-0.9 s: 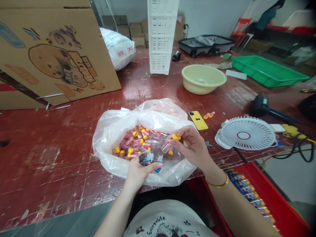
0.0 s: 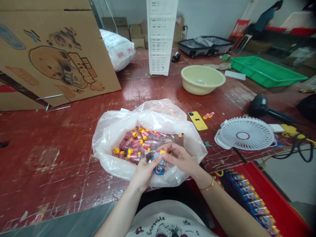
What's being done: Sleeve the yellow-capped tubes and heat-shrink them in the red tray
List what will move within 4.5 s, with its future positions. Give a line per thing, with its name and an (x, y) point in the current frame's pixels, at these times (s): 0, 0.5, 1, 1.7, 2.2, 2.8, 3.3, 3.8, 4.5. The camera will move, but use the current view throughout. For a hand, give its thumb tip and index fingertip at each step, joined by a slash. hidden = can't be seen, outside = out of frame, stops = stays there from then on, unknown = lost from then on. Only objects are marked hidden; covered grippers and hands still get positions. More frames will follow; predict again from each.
stack of blue printed sleeves: (152, 159) (154, 155) (154, 157) (157, 155) (145, 158) (153, 160) (155, 159) (153, 159) (156, 154)
yellow-capped tube: (161, 160) (164, 162) (204, 163) (272, 223) hidden hidden hidden hidden hidden
yellow-capped tube: hidden hidden hidden hidden hidden (176, 144) (171, 145) (165, 153) (165, 160)
left hand: (164, 156)/(165, 157) (167, 152)/(168, 154) (165, 156)/(162, 152) (169, 157)/(163, 155) (155, 158)/(152, 158) (165, 160)/(160, 163) (168, 163)/(162, 165) (167, 157)/(166, 157) (169, 151)/(170, 155)
right hand: (163, 159)/(165, 153) (156, 176)/(164, 153) (197, 170)/(211, 158) (259, 222)/(281, 222) (169, 152)/(168, 144) (180, 144)/(183, 139) (174, 146)/(175, 145) (170, 145)/(171, 145) (159, 172)/(166, 152)

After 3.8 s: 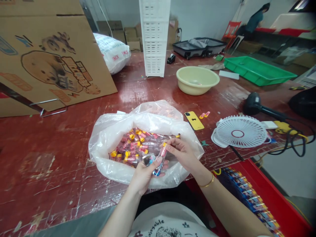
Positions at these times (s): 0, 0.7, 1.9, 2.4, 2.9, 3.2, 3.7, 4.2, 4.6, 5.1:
stack of blue printed sleeves: (150, 161) (152, 156) (156, 159) (156, 159) (156, 158) (132, 163) (133, 166) (144, 163) (145, 162) (148, 164)
yellow-capped tube: (161, 155) (162, 162) (171, 161) (291, 231) hidden hidden hidden hidden hidden hidden
yellow-capped tube: hidden hidden hidden hidden hidden hidden (152, 146) (157, 140) (159, 146) (158, 151)
left hand: (164, 158)/(163, 158) (165, 152)/(166, 156) (164, 152)/(168, 154) unknown
right hand: (166, 146)/(167, 147) (156, 174)/(163, 154) (164, 172)/(174, 154) (278, 230)/(299, 229) (267, 223)/(286, 216) (196, 168)/(196, 165) (152, 150)/(150, 141) (159, 145)/(160, 127) (160, 154)/(160, 143) (161, 157)/(158, 149)

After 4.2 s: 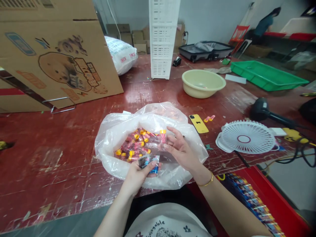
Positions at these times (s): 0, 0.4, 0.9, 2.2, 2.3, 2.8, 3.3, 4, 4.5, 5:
stack of blue printed sleeves: (149, 163) (150, 162) (152, 164) (156, 165) (157, 166) (154, 165) (150, 160) (153, 167) (146, 161) (158, 164)
yellow-capped tube: (163, 140) (165, 146) (163, 151) (177, 147) (177, 147) (167, 152) (170, 157) (172, 156) (177, 155) (181, 147)
left hand: (159, 161)/(158, 162) (163, 164)/(159, 163) (165, 167)/(162, 168) (170, 173)/(164, 169) (171, 175)/(164, 171) (168, 165)/(165, 165) (161, 155)/(160, 158) (165, 165)/(161, 172) (154, 155)/(156, 155) (172, 169)/(166, 170)
right hand: (164, 145)/(166, 128) (165, 154)/(166, 144) (166, 157)/(163, 150) (174, 140)/(180, 142) (174, 139)/(179, 140) (164, 145)/(171, 145) (161, 159)/(166, 157) (164, 157)/(170, 160) (168, 159)/(173, 160) (182, 133)/(180, 137)

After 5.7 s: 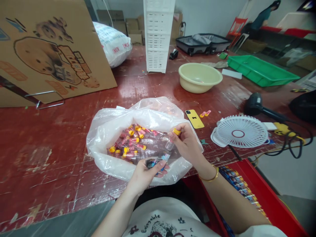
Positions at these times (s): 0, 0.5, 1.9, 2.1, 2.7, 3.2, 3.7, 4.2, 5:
stack of blue printed sleeves: (155, 163) (154, 161) (159, 166) (165, 169) (193, 185) (194, 189) (194, 181) (196, 182) (211, 186)
yellow-capped tube: (172, 139) (176, 145) (175, 159) (208, 166) (207, 184) (208, 188) (210, 188) (211, 187) (236, 190)
left hand: (167, 162)/(166, 166) (169, 164)/(163, 166) (168, 162)/(169, 160) (178, 166)/(175, 161) (215, 191)/(208, 187) (217, 196)/(210, 193) (216, 189)/(211, 185) (221, 192)/(213, 186) (232, 194)/(217, 181)
right hand: (170, 134)/(176, 133) (175, 151)/(183, 147) (168, 171)/(178, 151) (197, 176)/(214, 160) (196, 199)/(209, 167) (195, 201)/(208, 172) (196, 197)/(212, 181) (196, 196)/(213, 180) (252, 189)/(242, 184)

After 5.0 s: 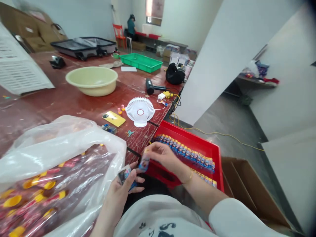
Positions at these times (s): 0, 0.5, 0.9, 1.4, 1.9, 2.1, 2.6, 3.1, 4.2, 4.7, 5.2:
stack of blue printed sleeves: (127, 176) (129, 176) (116, 186) outside outside (55, 230) (54, 230) (47, 228) (72, 212) (98, 190) (93, 194)
yellow-capped tube: (145, 160) (193, 154) hidden hidden hidden hidden hidden hidden hidden hidden hidden
yellow-capped tube: hidden hidden hidden hidden (61, 186) (52, 190) (24, 218) (64, 218) (105, 174) (204, 155) (197, 155)
left hand: (137, 169)/(136, 165) (136, 168)/(138, 164) (124, 177)/(126, 172) outside/(46, 236) (54, 222)/(64, 214) (62, 213)/(79, 206) (77, 213)/(74, 216) (62, 205)/(80, 196) (79, 198)/(90, 187) (108, 181)/(107, 180) (107, 185)/(106, 183)
right hand: (148, 152)/(149, 151) (192, 148)/(192, 147) (185, 141)/(185, 140) (47, 209)/(40, 208) (63, 181)/(67, 169) (56, 185)/(64, 177) (35, 213)/(27, 213) (63, 229)/(63, 204) (103, 192)/(104, 167) (199, 155)/(205, 149) (194, 160)/(197, 151)

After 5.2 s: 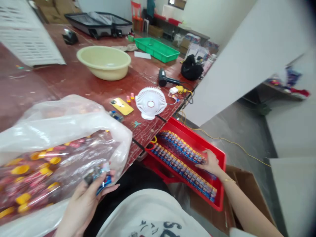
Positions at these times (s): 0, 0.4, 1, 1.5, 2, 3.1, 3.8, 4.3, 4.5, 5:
stack of blue printed sleeves: (98, 178) (56, 207) (42, 211) (40, 210) (44, 202) (60, 200) outside outside outside (39, 219)
yellow-capped tube: hidden hidden (56, 167) (45, 187) (72, 185) (162, 136) (208, 163) hidden hidden hidden
left hand: (112, 172)/(111, 170) (71, 191)/(80, 189) (63, 196)/(67, 192) (52, 194)/(72, 183) (62, 187)/(76, 177) (77, 183)/(81, 173) unknown
right hand: (199, 163)/(204, 154) (98, 164)/(95, 163) (53, 170)/(62, 156) (42, 196)/(56, 174) (75, 203)/(68, 173) (156, 146)/(163, 131) (204, 165)/(210, 156) (60, 193)/(49, 198) (29, 220)/(21, 219) (53, 180)/(63, 160)

